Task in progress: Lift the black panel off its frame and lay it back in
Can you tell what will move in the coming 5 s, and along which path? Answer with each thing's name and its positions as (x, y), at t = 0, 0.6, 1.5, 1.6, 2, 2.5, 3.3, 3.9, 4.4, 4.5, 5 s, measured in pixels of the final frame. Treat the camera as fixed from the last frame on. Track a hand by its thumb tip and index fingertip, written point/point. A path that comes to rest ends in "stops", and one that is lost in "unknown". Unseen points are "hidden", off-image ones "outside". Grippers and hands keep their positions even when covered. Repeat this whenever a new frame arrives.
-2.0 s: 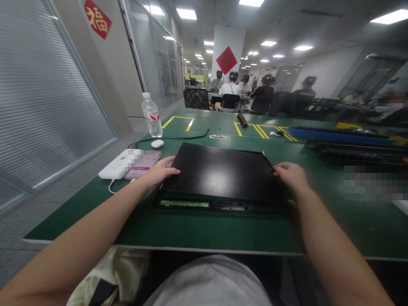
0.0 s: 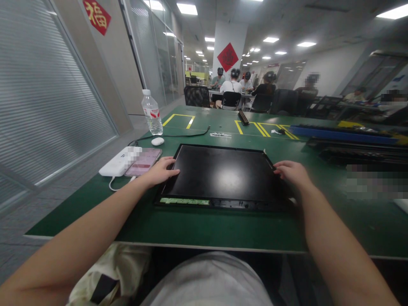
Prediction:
left hand: (181, 171)/(179, 164) (181, 172)/(179, 156) (173, 196)/(188, 171) (173, 195)/(189, 172) (173, 193)/(192, 175) (179, 182)/(186, 169) (173, 170)/(179, 164) stops
right hand: (278, 170)/(274, 168) (279, 170)/(274, 168) (268, 171)/(261, 169) (268, 171)/(262, 169) (268, 171)/(262, 170) (270, 170)/(263, 168) (275, 173)/(270, 170) (276, 172)/(272, 172) (279, 178)/(271, 173) stops

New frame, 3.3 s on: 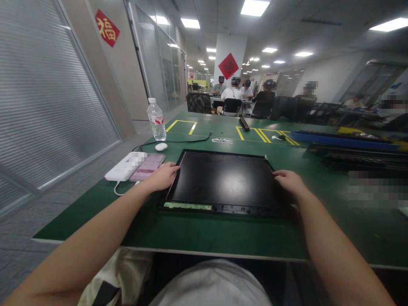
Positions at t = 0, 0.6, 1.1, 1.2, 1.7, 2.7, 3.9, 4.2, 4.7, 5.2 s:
left hand: (176, 174)/(182, 169) (176, 174)/(181, 168) (176, 173)/(181, 167) (176, 173)/(181, 166) (175, 174)/(182, 166) (178, 168)/(178, 156) (179, 171)/(179, 161) stops

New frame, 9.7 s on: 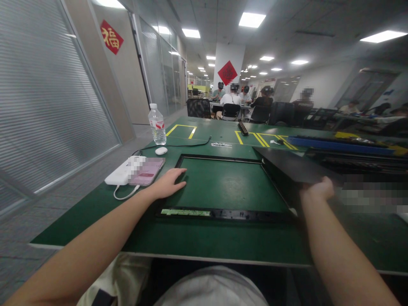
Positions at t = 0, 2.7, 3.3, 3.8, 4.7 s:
flat black display panel: (295, 170) (230, 170) (219, 169) (220, 173) (222, 177)
left hand: (186, 183)/(188, 171) (175, 162)/(181, 157) (172, 161)/(175, 153) (176, 168)/(173, 158) (180, 172)/(176, 164)
right hand: (320, 178)/(321, 174) (281, 172)/(281, 168) (277, 173)/(271, 168) (279, 172)/(275, 170) (278, 173)/(276, 171)

